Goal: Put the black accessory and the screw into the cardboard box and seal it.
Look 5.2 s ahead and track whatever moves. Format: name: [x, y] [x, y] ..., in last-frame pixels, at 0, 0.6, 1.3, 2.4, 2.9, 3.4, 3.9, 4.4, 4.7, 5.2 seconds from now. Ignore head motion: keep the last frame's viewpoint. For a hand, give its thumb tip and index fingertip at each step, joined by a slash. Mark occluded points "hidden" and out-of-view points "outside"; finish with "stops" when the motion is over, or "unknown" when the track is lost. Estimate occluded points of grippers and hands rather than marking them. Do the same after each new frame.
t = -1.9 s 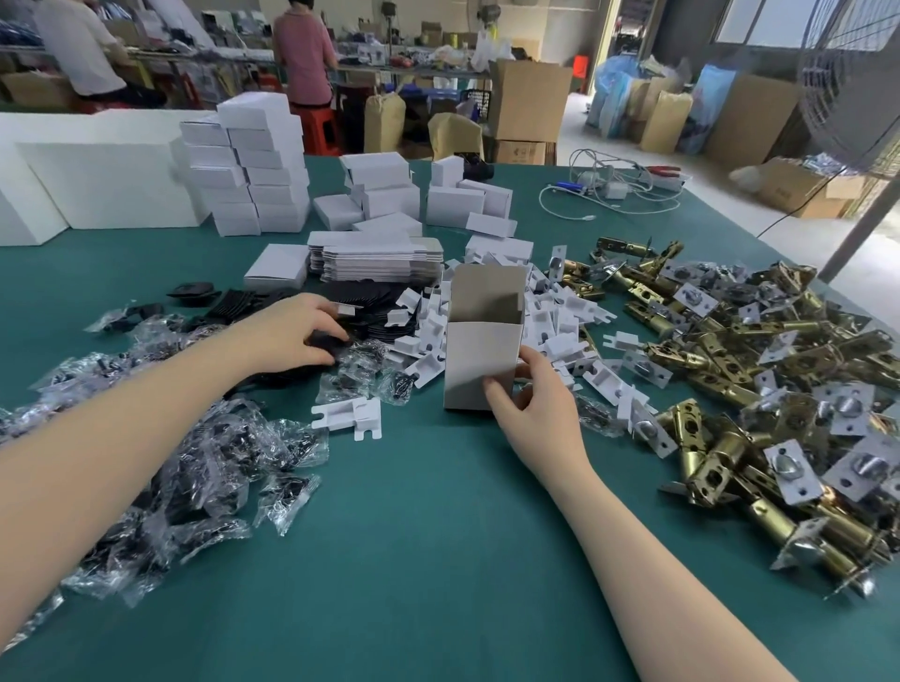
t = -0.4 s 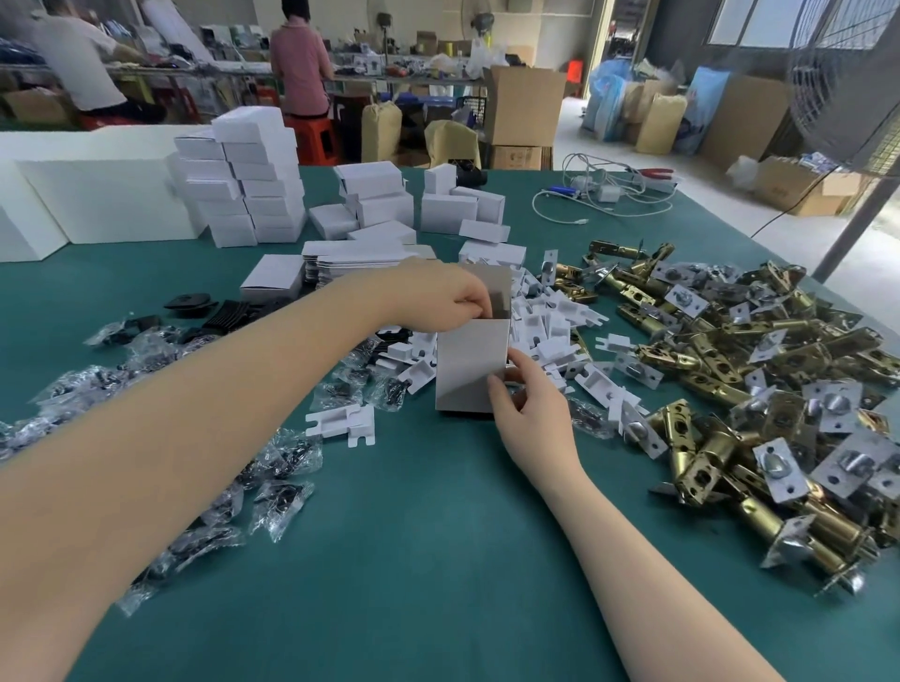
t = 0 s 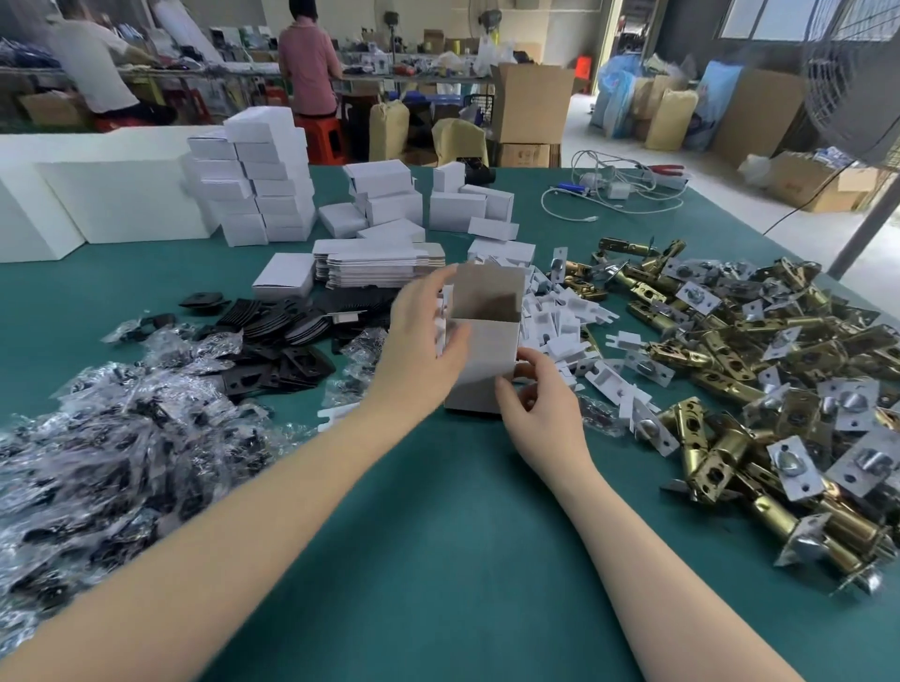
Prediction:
white cardboard box: [482, 354] [484, 367] [479, 375] [479, 375] [480, 371] [491, 379] [490, 381] [490, 376] [480, 372] [482, 372]
small clear bag of screws: [366, 346] [366, 346] [366, 346] [366, 346] [366, 346] [366, 346] [366, 346] [366, 346] [380, 343] [387, 273]
left hand: [459, 327]/[461, 279] [454, 331]/[476, 331] [463, 348]/[472, 332] [461, 358]/[467, 336] [469, 379]/[464, 324] [479, 351]/[474, 317] [469, 341]/[468, 315] [467, 347]/[462, 315] [373, 354]/[371, 331] [385, 272]/[390, 256]
right hand: [499, 381]/[505, 350] [515, 328]/[511, 328] [505, 352]/[502, 343] [498, 369]/[504, 339] [500, 381]/[496, 339] [487, 349]/[480, 337] [471, 333]/[480, 336] [483, 301]/[481, 310] [513, 270]/[521, 323] [502, 274]/[522, 322]

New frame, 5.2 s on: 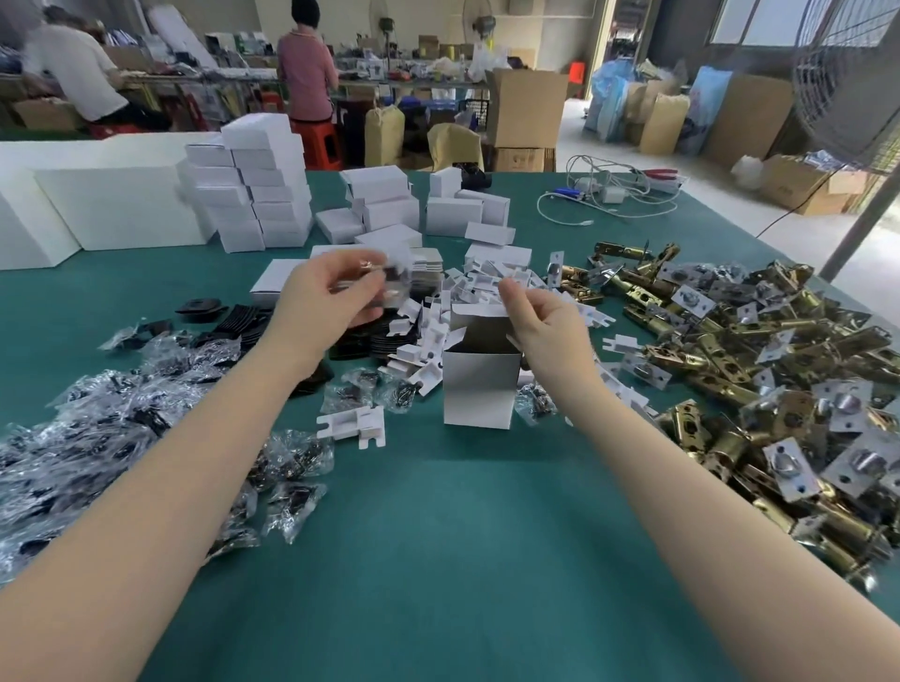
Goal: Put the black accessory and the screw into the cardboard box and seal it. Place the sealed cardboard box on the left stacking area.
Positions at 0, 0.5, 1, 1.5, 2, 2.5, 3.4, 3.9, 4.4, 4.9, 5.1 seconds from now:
white cardboard box: [481, 377] [482, 381] [481, 383] [480, 380] [480, 381] [479, 383] [485, 387] [272, 214] [282, 266] stops
small clear bag of screws: [385, 280] [479, 307] hidden hidden hidden hidden hidden hidden hidden hidden hidden
white folding cardboard box: [359, 253] [359, 253] [359, 253] [359, 253] [359, 253] [359, 253] [359, 253] [359, 253] [359, 253] [374, 227] [395, 167]
left hand: [384, 278]/[388, 263] [469, 324]/[471, 323] [480, 318]/[484, 322] [461, 345]/[442, 317] [470, 344]/[480, 333] [458, 351]/[467, 325] [518, 369]/[516, 325] [262, 220]/[254, 229] [276, 244]/[248, 247] [335, 221]/[344, 227] [370, 200]/[377, 203]
right hand: [500, 280]/[520, 327] [493, 286]/[509, 327] [493, 291]/[503, 326] [496, 294]/[497, 328] [513, 343]/[503, 316] [494, 345]/[499, 337] [551, 347]/[543, 331] [478, 381]/[476, 368] [472, 381]/[467, 372] [468, 400]/[462, 383] [469, 381]/[476, 353]

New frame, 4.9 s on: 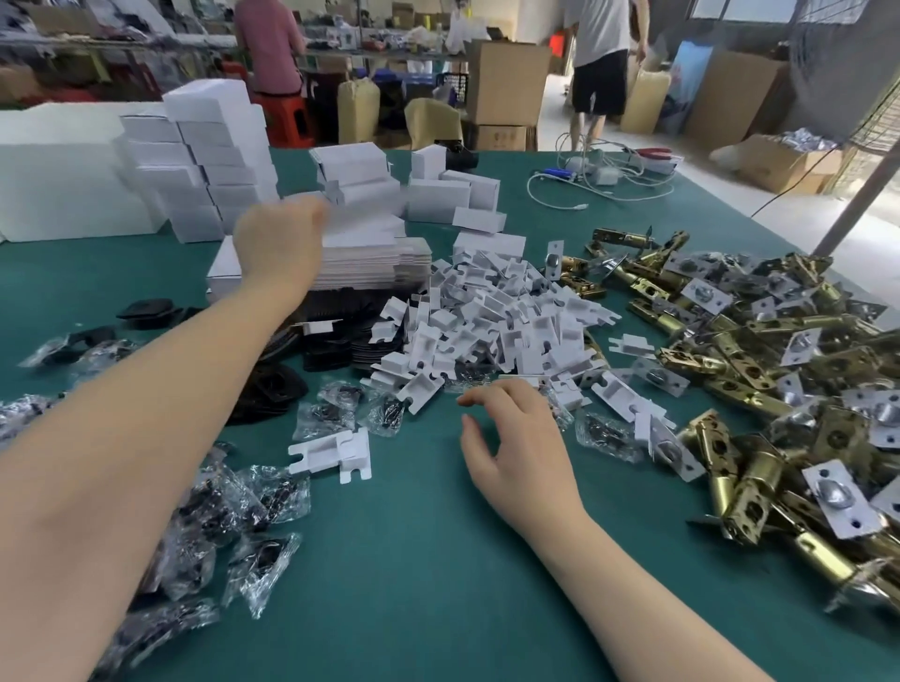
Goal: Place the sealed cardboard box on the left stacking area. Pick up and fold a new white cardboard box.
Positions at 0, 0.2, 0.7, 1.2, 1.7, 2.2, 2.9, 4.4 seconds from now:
white folding cardboard box: [352, 215] [376, 143] [474, 334] [482, 328] [474, 351] [499, 355] [457, 376] [507, 450]
left hand: [304, 208]/[316, 215] [346, 183]/[355, 187] [474, 421]/[454, 339] [456, 383]/[455, 347] [442, 396]/[438, 324] [462, 419]/[448, 331] [446, 364]/[453, 358] [453, 381]/[472, 389]
right hand: [469, 420]/[461, 400] [470, 399]/[477, 365] [500, 389]/[534, 344] [491, 388]/[505, 353] [508, 403]/[508, 400] [536, 392]/[510, 369] [515, 416]/[494, 361] [557, 372]/[558, 418]

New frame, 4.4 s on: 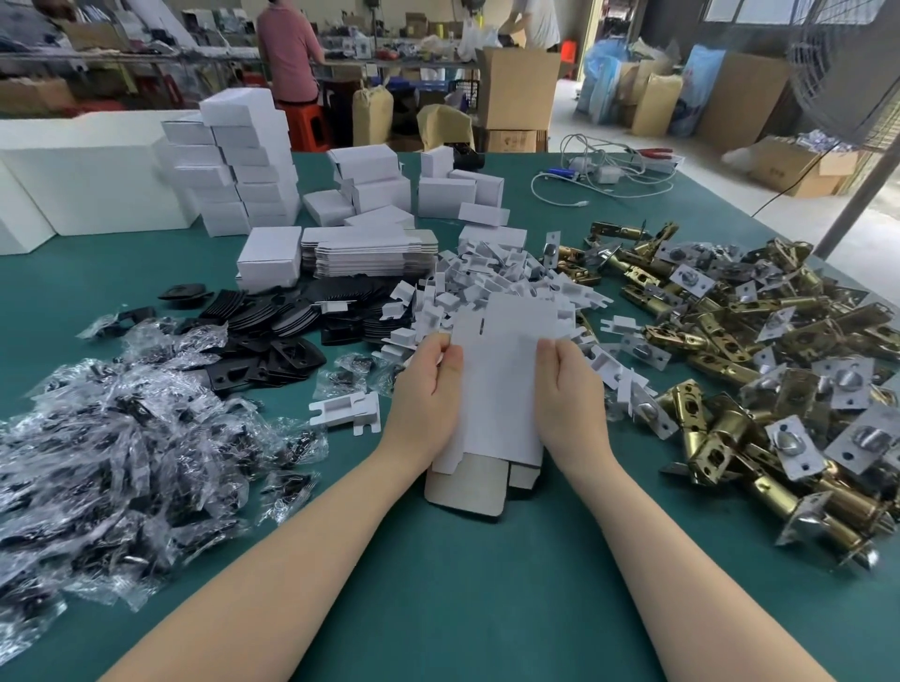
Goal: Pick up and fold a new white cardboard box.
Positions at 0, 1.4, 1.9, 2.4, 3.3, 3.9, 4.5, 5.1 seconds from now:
white folding cardboard box: [496, 398] [466, 325] [481, 342] [493, 347] [477, 342] [495, 339] [496, 343] [495, 351]
left hand: [453, 346]/[469, 353] [455, 382]/[444, 321] [440, 359]/[461, 327] [472, 370]/[467, 345] [465, 354]/[456, 341] [484, 365]/[480, 351] [470, 355]/[469, 329] [515, 397]/[439, 302]
right hand: [544, 338]/[544, 378] [492, 383]/[503, 328] [513, 368]/[509, 327] [503, 375]/[521, 359] [499, 400]/[483, 384] [518, 354]/[516, 340] [517, 349]/[529, 347] [551, 331]/[564, 300]

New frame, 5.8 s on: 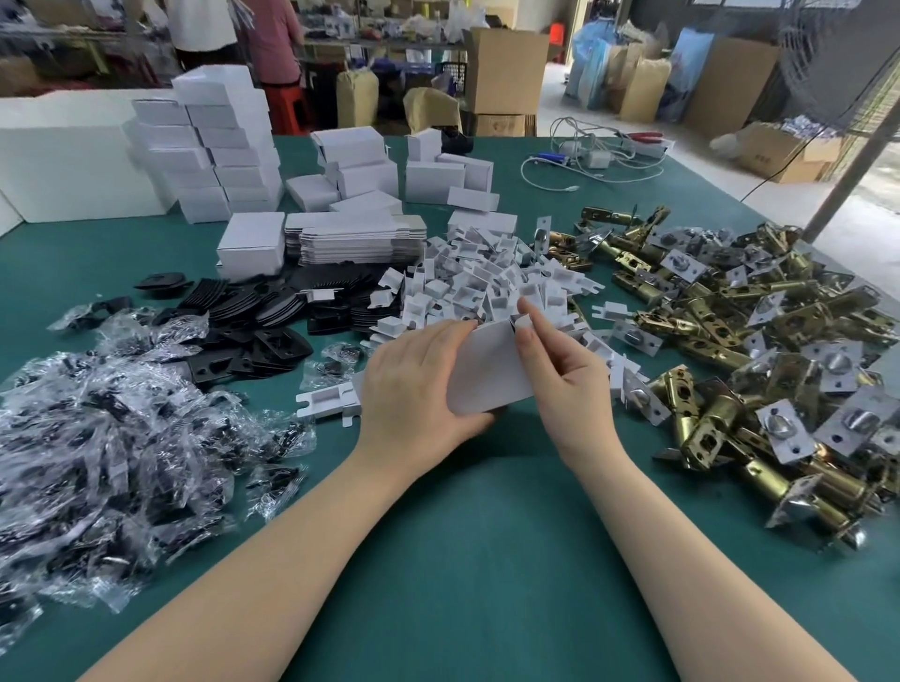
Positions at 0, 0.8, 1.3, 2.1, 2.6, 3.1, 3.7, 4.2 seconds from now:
white folding cardboard box: [478, 368] [471, 363] [470, 359] [473, 355] [471, 350] [474, 351] [473, 352] [460, 342]
left hand: [484, 413]/[464, 327] [481, 411]/[455, 321] [492, 397]/[446, 314] [492, 396]/[446, 313] [488, 390]/[435, 311] [492, 388]/[442, 314] [492, 390]/[440, 313] [479, 387]/[426, 304]
right hand: [517, 328]/[520, 298] [506, 345]/[502, 297] [512, 339]/[508, 312] [517, 334]/[516, 327] [515, 336]/[514, 337] [522, 334]/[520, 334] [519, 337]/[519, 332] [509, 347]/[514, 331]

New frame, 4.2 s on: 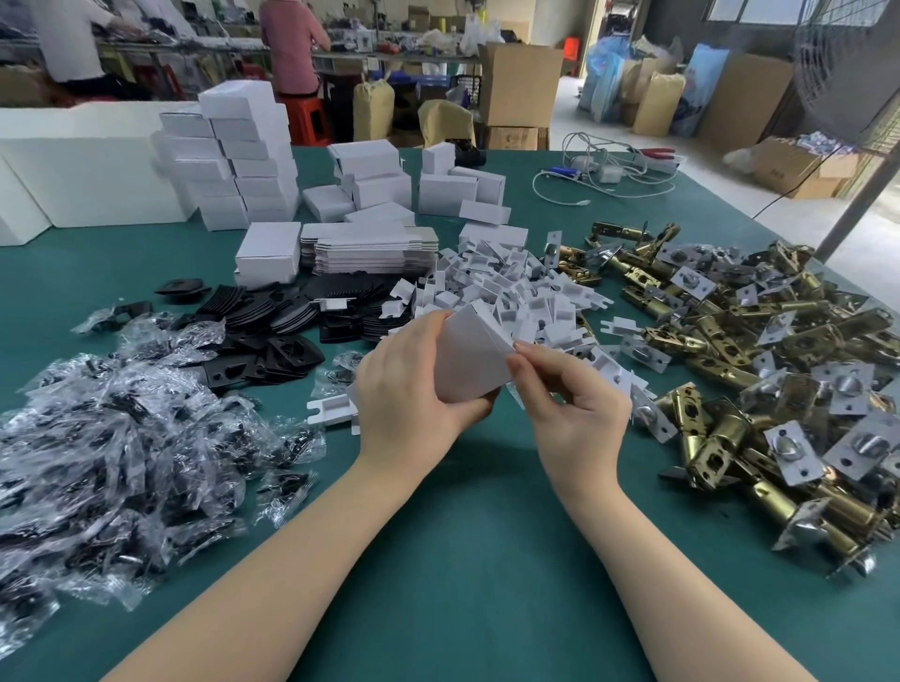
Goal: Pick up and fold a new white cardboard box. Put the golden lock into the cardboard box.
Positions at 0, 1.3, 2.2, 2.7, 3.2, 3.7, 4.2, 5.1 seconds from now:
white folding cardboard box: [468, 354] [487, 374] [459, 368] [487, 364] [484, 355] [489, 356] [489, 359] [482, 357]
golden lock latch: [690, 420] [690, 420] [693, 424] [695, 426] [640, 244] [622, 280] [507, 310] hidden
left hand: [486, 398]/[436, 315] [501, 408]/[471, 324] [481, 383]/[461, 336] [483, 399]/[483, 348] [478, 387]/[460, 343] [478, 386]/[472, 340] [473, 388]/[469, 342] [453, 360]/[460, 337]
right hand: [517, 361]/[522, 345] [509, 362]/[515, 316] [582, 336]/[583, 325] [675, 401]/[685, 403] [657, 217]/[664, 211] [656, 248]/[656, 238] [493, 290]/[496, 278] [555, 350]/[561, 327]

